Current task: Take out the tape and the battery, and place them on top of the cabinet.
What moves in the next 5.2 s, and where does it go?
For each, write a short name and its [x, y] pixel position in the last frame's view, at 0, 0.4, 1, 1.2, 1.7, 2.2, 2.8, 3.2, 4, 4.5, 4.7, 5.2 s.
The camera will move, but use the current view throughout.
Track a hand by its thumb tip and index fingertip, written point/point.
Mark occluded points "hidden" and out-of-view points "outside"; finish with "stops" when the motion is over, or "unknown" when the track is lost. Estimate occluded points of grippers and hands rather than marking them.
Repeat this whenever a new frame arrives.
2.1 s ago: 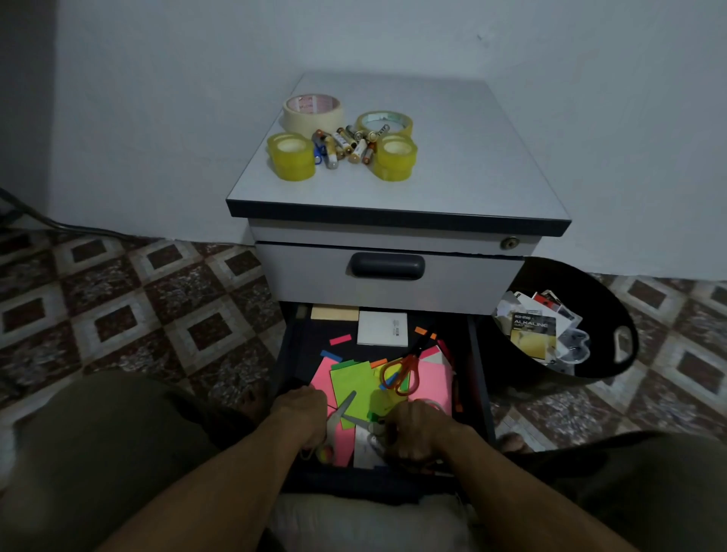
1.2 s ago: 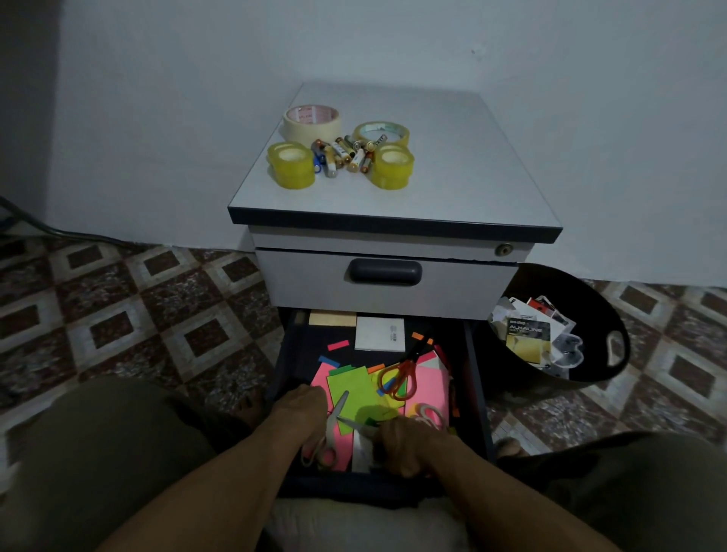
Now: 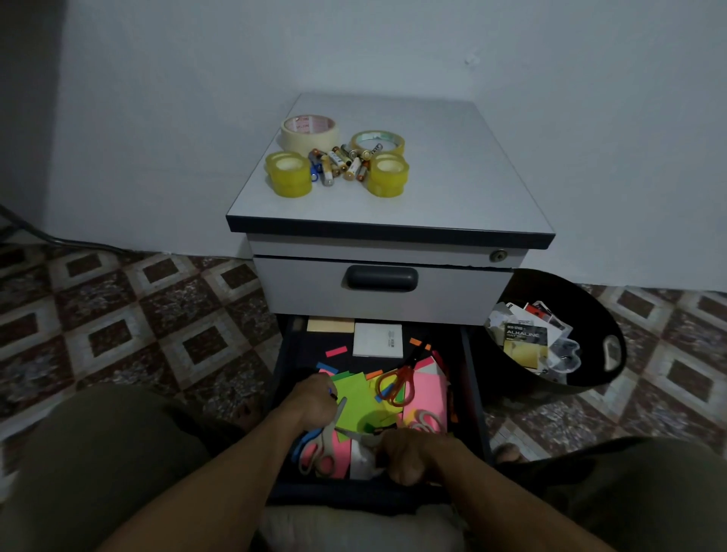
blue and copper batteries: hidden hidden [338, 330] [341, 257] [332, 138] [333, 147] [335, 156] stops
blue and white batteries: hidden hidden [381, 345] [388, 272] [386, 138] [379, 129] [377, 136] [362, 136] [348, 149] stops
left hand: [327, 404]/[332, 397] [327, 399]/[336, 385] [345, 345]/[333, 347] [347, 258]/[337, 271] [334, 125]/[329, 135] [349, 141]/[341, 142] [344, 145]/[331, 146] [329, 137]/[318, 140] [314, 118]/[304, 132] [311, 114]/[306, 128] [333, 108]/[323, 123] [368, 210]/[365, 222]
right hand: [389, 475]/[365, 443] [381, 448]/[376, 431] [380, 342]/[386, 335] [385, 273]/[395, 267] [394, 139]/[399, 141] [380, 124]/[389, 130] [377, 130]/[387, 134] [359, 129]/[371, 133] [360, 134]/[365, 128] [373, 117]/[378, 128] [388, 117]/[388, 129] [422, 214]/[423, 230]

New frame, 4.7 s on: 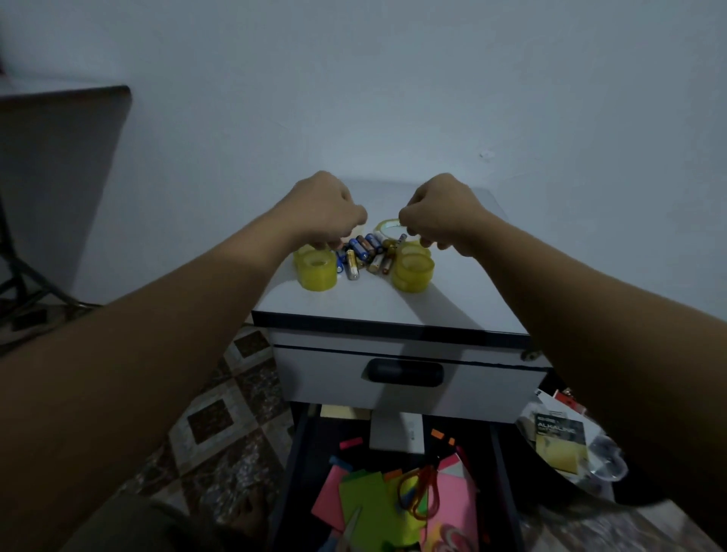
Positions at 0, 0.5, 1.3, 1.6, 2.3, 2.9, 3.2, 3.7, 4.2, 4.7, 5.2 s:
left hand: [363, 211]/[352, 223] [397, 315]/[394, 327] outside outside outside outside outside [350, 529]/[350, 543] outside outside outside/[406, 546]
right hand: [415, 219]/[414, 228] [454, 322]/[454, 338] [449, 548]/[463, 539] outside/[447, 548] outside/[436, 540] outside outside outside [446, 541]/[459, 501] [454, 526]/[470, 490] [450, 526]/[459, 507]

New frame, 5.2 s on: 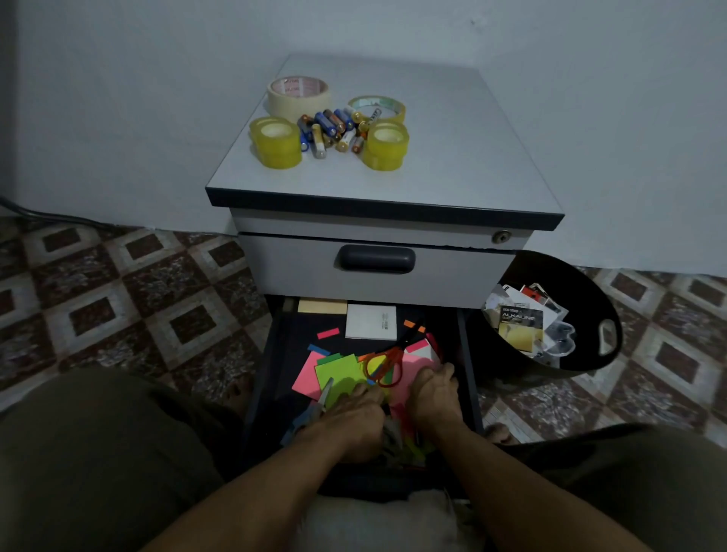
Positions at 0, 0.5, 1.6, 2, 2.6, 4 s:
white and copper batteries: hidden hidden [407, 396] [390, 383] [374, 242] hidden
left hand: [375, 436]/[377, 410] [331, 389]/[342, 399] [316, 371]/[326, 355] [319, 350]/[328, 346] [306, 212]/[320, 201] [289, 95]/[274, 99]
right hand: [415, 392]/[425, 378] [413, 395]/[423, 376] [406, 391]/[401, 392] [396, 391]/[372, 382] [374, 243]/[372, 239] [324, 94]/[323, 86]

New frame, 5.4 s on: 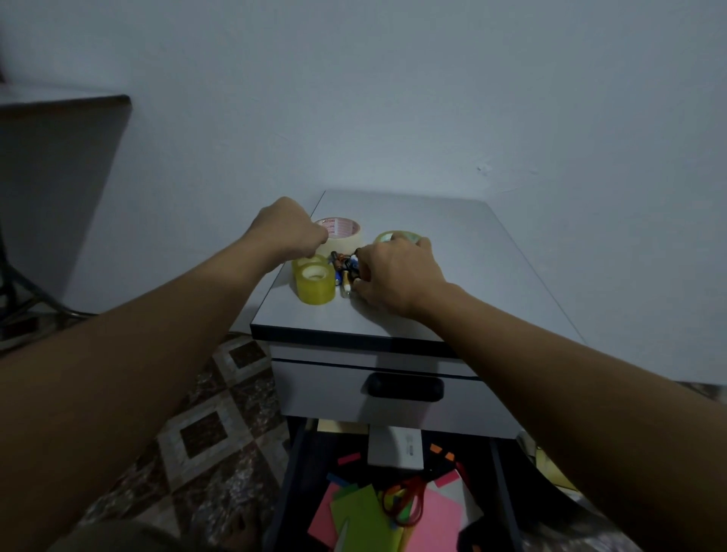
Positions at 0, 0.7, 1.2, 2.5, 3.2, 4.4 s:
left hand: [320, 237]/[309, 244] [321, 252]/[305, 256] [351, 258]/[347, 274] outside outside/[390, 511] outside/[376, 537]
right hand: [355, 281]/[370, 275] [381, 272]/[371, 282] [437, 262]/[416, 265] outside [467, 514]/[464, 478] outside/[468, 551]

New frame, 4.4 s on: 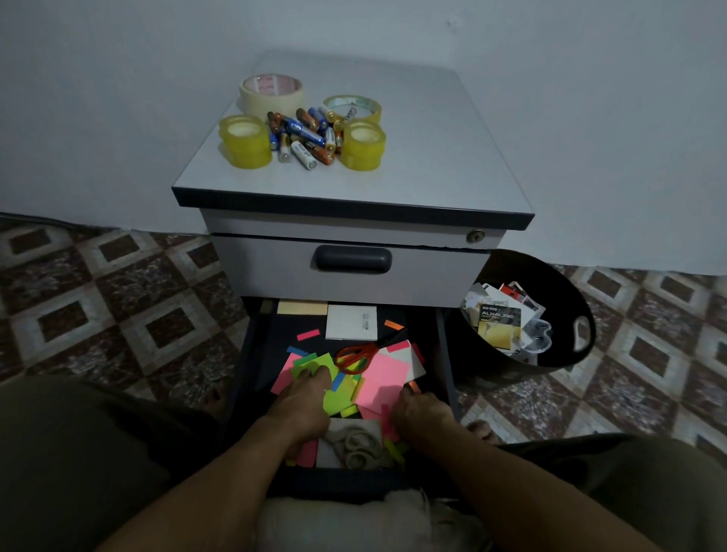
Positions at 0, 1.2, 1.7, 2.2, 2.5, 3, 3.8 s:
left hand: [320, 417]/[330, 390] [300, 414]/[305, 410] [304, 392]/[312, 373] [319, 375]/[323, 364] [311, 378]/[317, 366] [311, 384]/[314, 368] [290, 200]/[290, 188]
right hand: [412, 415]/[410, 396] [387, 440]/[384, 442] [384, 411]/[379, 391] [400, 374]/[386, 375] [390, 457]/[388, 452] [382, 447]/[373, 440] [367, 209]/[357, 203]

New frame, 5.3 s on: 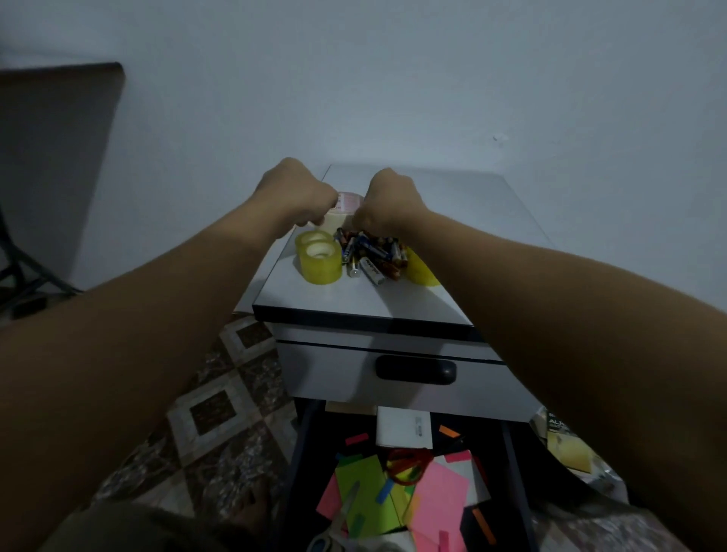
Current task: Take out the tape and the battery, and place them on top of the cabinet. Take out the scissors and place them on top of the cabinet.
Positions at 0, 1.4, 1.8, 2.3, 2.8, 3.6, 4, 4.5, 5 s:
gray-handled scissors: outside outside outside outside outside hidden hidden hidden [386, 471]
gray-handled scissors: outside outside outside outside outside [441, 544] [441, 547] outside outside
left hand: [326, 203]/[321, 215] [398, 394]/[392, 411] [373, 551]/[363, 545] outside [378, 547]/[384, 546] outside/[367, 514] outside/[366, 516] [391, 551]/[373, 512] [388, 488]/[369, 447]
right hand: [349, 222]/[372, 205] [451, 388]/[449, 396] [421, 545]/[421, 535] outside/[413, 537] outside/[434, 535] [424, 546]/[448, 516] [432, 551]/[440, 520] [446, 539]/[461, 516] [468, 478]/[476, 483]

